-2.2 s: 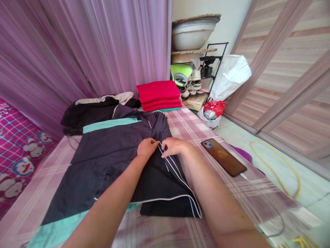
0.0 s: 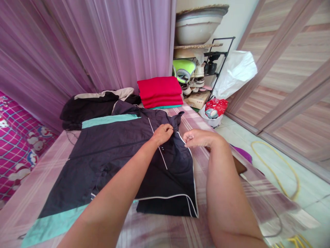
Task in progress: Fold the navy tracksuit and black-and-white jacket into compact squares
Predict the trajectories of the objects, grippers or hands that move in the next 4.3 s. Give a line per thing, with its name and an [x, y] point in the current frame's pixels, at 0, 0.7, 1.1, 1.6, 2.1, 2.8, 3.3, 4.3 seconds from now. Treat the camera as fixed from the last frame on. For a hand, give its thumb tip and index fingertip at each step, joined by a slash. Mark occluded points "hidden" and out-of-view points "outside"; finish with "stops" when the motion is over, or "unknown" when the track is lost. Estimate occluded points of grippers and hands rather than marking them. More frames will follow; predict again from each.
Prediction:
left hand: [170, 131]/[173, 131] [161, 154]/[165, 151] [158, 159]/[160, 153] unknown
right hand: [185, 148]/[186, 146] [176, 135]/[176, 137] [186, 127]/[184, 127] [186, 130]/[182, 131] [179, 133]/[178, 134] [184, 122]/[182, 122] [170, 133]/[173, 128] [167, 126]/[170, 121]

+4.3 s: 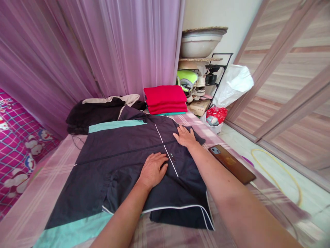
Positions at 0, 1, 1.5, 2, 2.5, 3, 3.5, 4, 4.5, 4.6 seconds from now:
right hand: [174, 132]/[176, 127] [171, 129]/[174, 125] [171, 128]/[173, 122] [165, 126]/[169, 122] [165, 129]/[171, 125] [174, 133]/[176, 128] [181, 146]/[181, 139] [189, 148]/[187, 142] [196, 148]/[193, 142] [197, 149]/[195, 142]

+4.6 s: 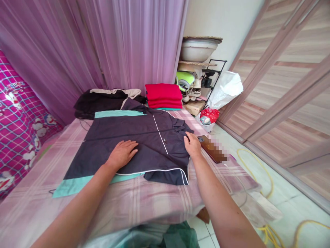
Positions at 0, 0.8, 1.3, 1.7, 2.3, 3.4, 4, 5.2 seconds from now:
left hand: [137, 151]/[138, 145] [122, 152]/[124, 149] [121, 152]/[123, 150] [121, 151]/[123, 149] [120, 151]/[123, 149] [120, 151]/[122, 151] [117, 150]/[118, 150] [98, 105]/[94, 99]
right hand: [186, 136]/[185, 132] [188, 140]/[187, 137] [189, 141]/[187, 137] [189, 141]/[187, 137] [189, 141]/[185, 139] [188, 141]/[185, 140] [179, 141]/[175, 140] [164, 113]/[165, 116]

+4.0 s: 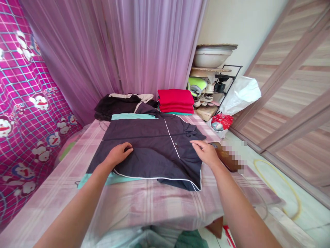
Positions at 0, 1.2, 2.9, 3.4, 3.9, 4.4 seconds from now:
navy tracksuit jacket with teal panels and white piping: [148, 145] [148, 137] [149, 132] [146, 132] [147, 139] [146, 139]
left hand: [132, 149]/[132, 149] [119, 108]/[115, 102] [114, 136]/[114, 135] [93, 152]/[94, 151] unknown
right hand: [192, 145]/[188, 144] [177, 117]/[177, 120] unknown

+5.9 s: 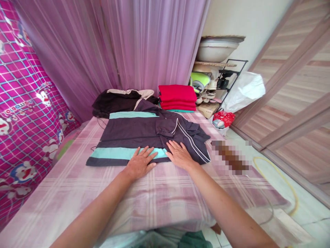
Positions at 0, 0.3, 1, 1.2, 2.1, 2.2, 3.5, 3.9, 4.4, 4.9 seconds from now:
left hand: [155, 164]/[157, 153] [155, 165]/[157, 154] [155, 166]/[157, 154] [155, 167]/[157, 154] [155, 166]/[157, 155] [155, 166]/[156, 155] [159, 156]/[160, 145] [168, 159]/[168, 148] [144, 152]/[144, 148] [118, 152]/[116, 144]
right hand: [167, 150]/[167, 142] [171, 151]/[168, 144] [176, 128]/[171, 124] [173, 118]/[170, 119] [191, 131]/[189, 130] [198, 134]/[196, 134] [177, 150]/[178, 143] [177, 151]/[179, 143] [175, 151]/[174, 144] [176, 151]/[175, 144]

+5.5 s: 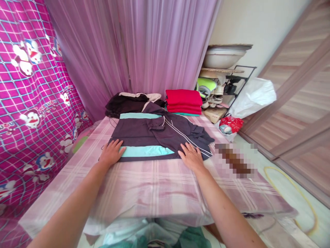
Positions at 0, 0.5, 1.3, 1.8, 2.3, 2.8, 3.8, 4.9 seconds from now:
left hand: [124, 148]/[122, 141] [155, 130]/[153, 125] [135, 116]/[135, 116] [113, 131]/[114, 130] [111, 135]/[112, 132] [112, 148]/[114, 148] [146, 145]/[143, 137] [152, 155]/[153, 150]
right hand: [180, 151]/[181, 144] [188, 150]/[187, 146] [192, 150]/[191, 145] [196, 151]/[191, 146] [200, 149]/[195, 146] [199, 152]/[194, 153] [165, 146]/[166, 140] [207, 154]/[202, 148]

